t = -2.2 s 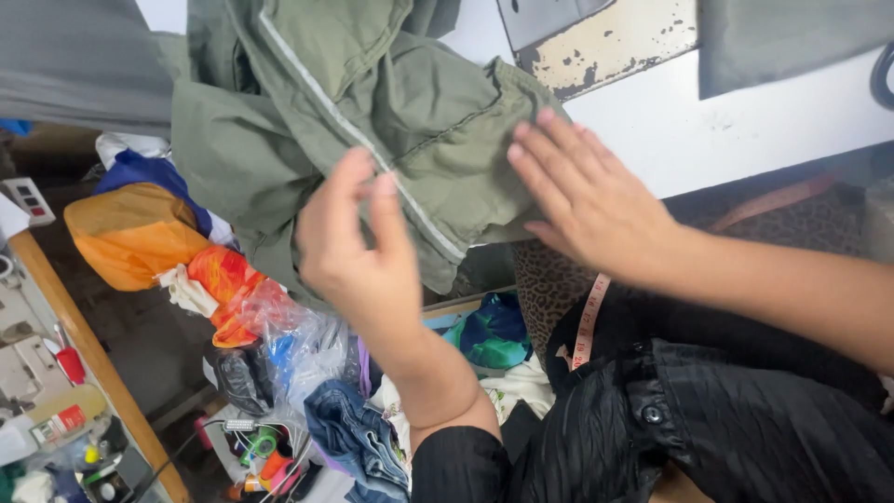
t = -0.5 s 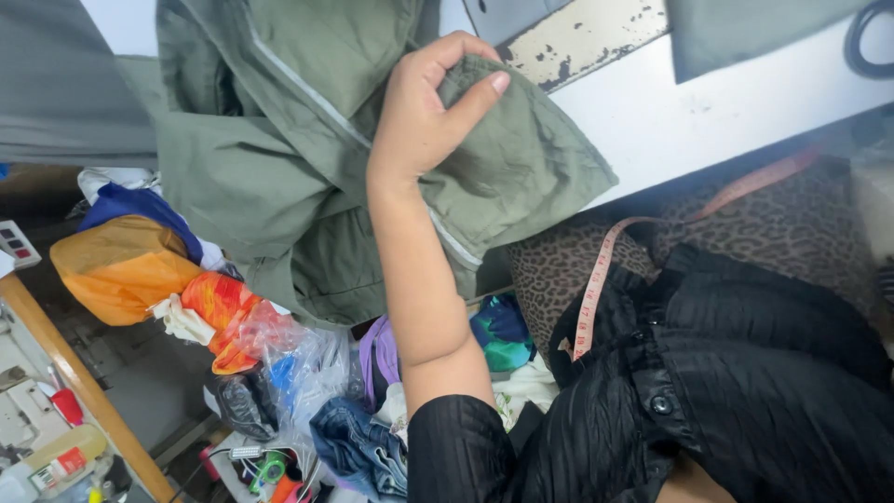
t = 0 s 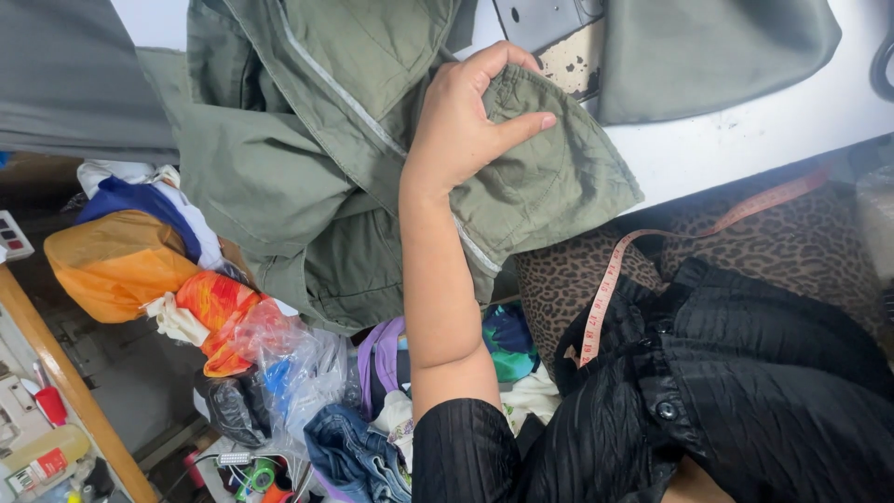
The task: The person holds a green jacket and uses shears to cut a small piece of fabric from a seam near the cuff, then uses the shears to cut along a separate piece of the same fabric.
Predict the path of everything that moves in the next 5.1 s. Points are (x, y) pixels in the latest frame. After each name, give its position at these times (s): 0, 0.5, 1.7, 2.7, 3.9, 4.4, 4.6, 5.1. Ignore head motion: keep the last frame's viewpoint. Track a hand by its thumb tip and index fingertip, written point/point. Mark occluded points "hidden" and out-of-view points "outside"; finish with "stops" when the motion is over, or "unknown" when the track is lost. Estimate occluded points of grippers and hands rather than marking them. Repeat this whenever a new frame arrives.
green jacket: (377, 147) (376, 146) (372, 145) (371, 146) (378, 154) (364, 154) stops
black-handled shears: (884, 67) hidden (610, 222) (603, 220) (645, 187) (614, 204) stops
left hand: (553, 116)/(532, 87) (536, 90)/(534, 91) (548, 123)/(550, 125) (550, 111)/(560, 104) (547, 121)/(554, 112) (542, 140)/(550, 121) (542, 145)/(553, 126) (542, 147)/(552, 129)

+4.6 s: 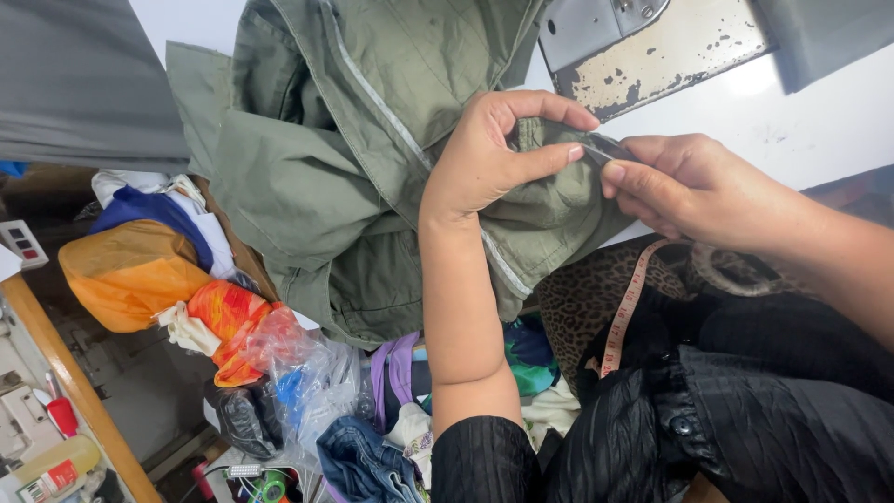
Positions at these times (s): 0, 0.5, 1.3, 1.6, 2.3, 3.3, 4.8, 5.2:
black-handled shears: (677, 210) (685, 216) (688, 241) (656, 247) (656, 241) (850, 28) hidden hidden
left hand: (581, 149)/(592, 130) (580, 151)/(591, 132) (581, 136)/(587, 127) (585, 142)/(585, 126) (588, 146)/(589, 129) (590, 145)/(589, 117) (555, 176)/(573, 188) (564, 179)/(580, 186)
right hand: (610, 171)/(613, 205) (630, 158)/(633, 199) (647, 158)/(622, 199) (606, 166)/(589, 194) (611, 160)/(594, 186) (701, 87)/(698, 25) (606, 155)/(604, 136) (600, 154)/(613, 165)

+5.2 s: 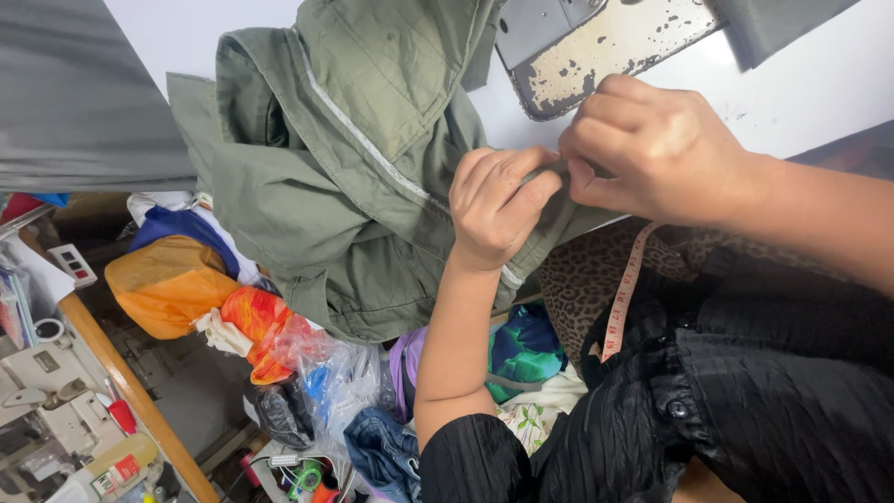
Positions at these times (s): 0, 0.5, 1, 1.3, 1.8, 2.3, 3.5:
green jacket: (374, 168) (373, 171) (371, 172) (373, 173) (384, 174) (383, 176) (346, 191)
left hand: (535, 173)/(555, 176) (531, 171)/(551, 182) (548, 170)/(540, 181) (570, 199)/(569, 182) (598, 198)/(570, 185) (577, 189)/(554, 207) (486, 149)/(470, 155)
right hand: (578, 141)/(592, 151) (567, 158)/(578, 148) (601, 198)/(605, 206) (616, 217)/(637, 224) (639, 217)/(674, 220) (607, 202)/(671, 209) (558, 141)/(542, 151)

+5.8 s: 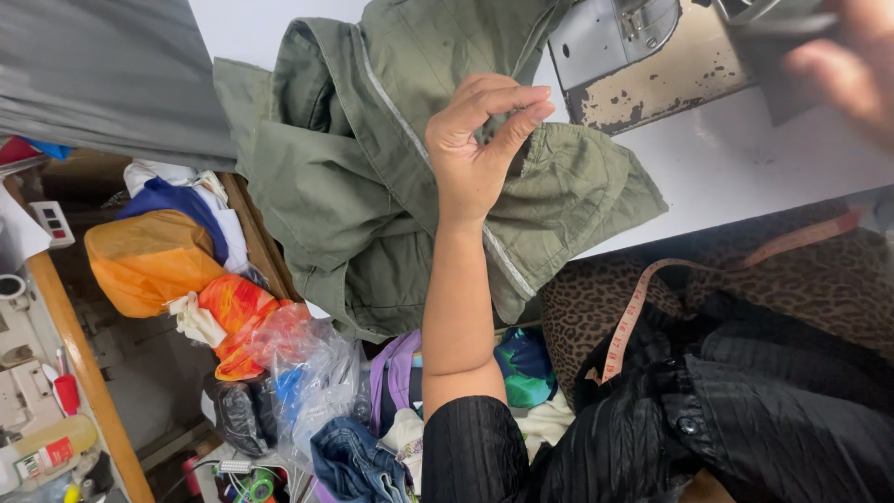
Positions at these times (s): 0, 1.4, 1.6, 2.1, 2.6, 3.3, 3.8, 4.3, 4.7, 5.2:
green jacket: (408, 161) (434, 163) (429, 165) (435, 166) (430, 161) (396, 168) (414, 172) (399, 177) (395, 182) (398, 189)
left hand: (547, 109)/(544, 99) (578, 148)/(557, 146) (570, 146)/(547, 148) (578, 140)/(534, 150) (565, 144)/(517, 151) (509, 108)/(482, 129) (520, 143)/(486, 160) (599, 213)/(555, 209) (603, 220)/(604, 225) (586, 245)/(580, 261)
right hand: (765, 65)/(776, 37) (644, 155)/(663, 154) (602, 165)/(616, 153) (626, 148)/(630, 149) (625, 177)/(632, 154) (670, 262)/(663, 278) (592, 195)/(586, 182) (634, 185)/(629, 191) (649, 205)/(640, 221) (602, 248)/(613, 241)

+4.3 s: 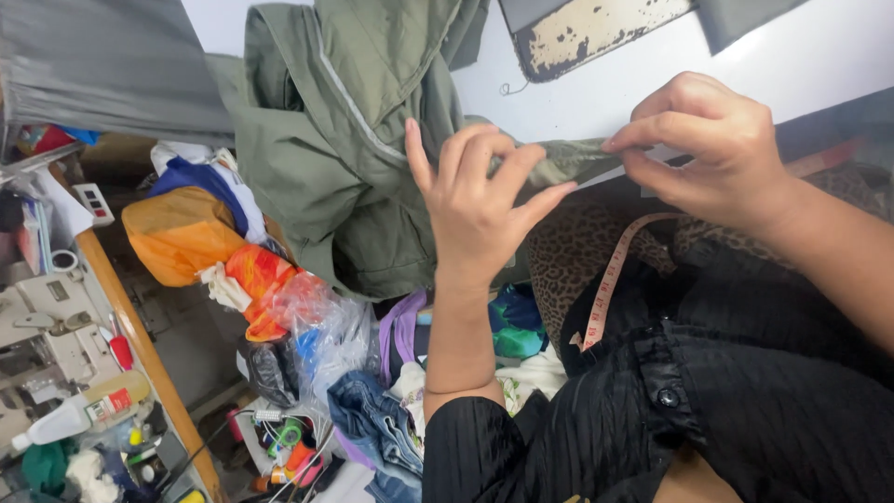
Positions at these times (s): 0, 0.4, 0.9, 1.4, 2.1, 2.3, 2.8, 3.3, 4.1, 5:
left hand: (577, 166)/(531, 165) (582, 174)/(582, 178) (562, 200)/(559, 218) (565, 207)/(563, 222) (558, 148)/(562, 142) (539, 158)/(545, 173) (540, 154)/(560, 157) (448, 157)/(462, 173) (549, 187)/(538, 178) (529, 182)/(533, 210)
right hand: (620, 135)/(612, 141) (636, 155)/(625, 173) (583, 203)/(592, 196) (629, 192)/(626, 195) (628, 228)/(636, 155) (606, 175)/(598, 171) (563, 149)/(578, 149) (645, 165)/(636, 160) (587, 175)/(589, 167) (609, 158)/(609, 168)

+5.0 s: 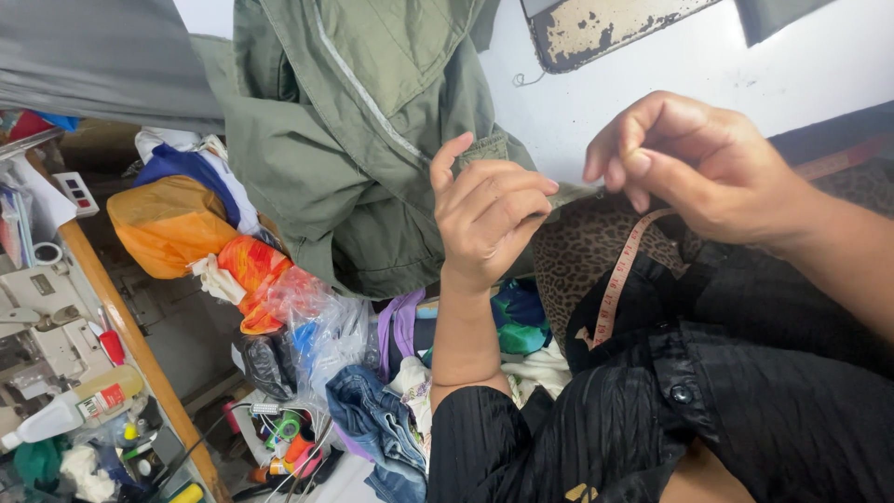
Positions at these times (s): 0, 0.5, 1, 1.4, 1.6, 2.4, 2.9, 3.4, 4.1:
green jacket: (363, 140) (367, 143) (383, 149) (392, 148) (396, 145) (387, 140) (386, 138) (390, 140) (393, 134)
left hand: (541, 179)/(543, 208) (547, 180)/(549, 209) (620, 225)/(613, 229) (555, 153)/(555, 142) (570, 157)/(574, 157) (442, 145)/(478, 143) (572, 106)/(583, 112) (562, 107)/(583, 101) (585, 139)/(589, 107)
right hand: (626, 155)/(626, 165) (623, 154)/(618, 165) (675, 239)/(669, 259) (717, 204)/(708, 202) (635, 162)/(602, 109) (580, 234)/(581, 250) (614, 133)/(628, 114) (617, 118)/(632, 117) (631, 111)/(632, 119)

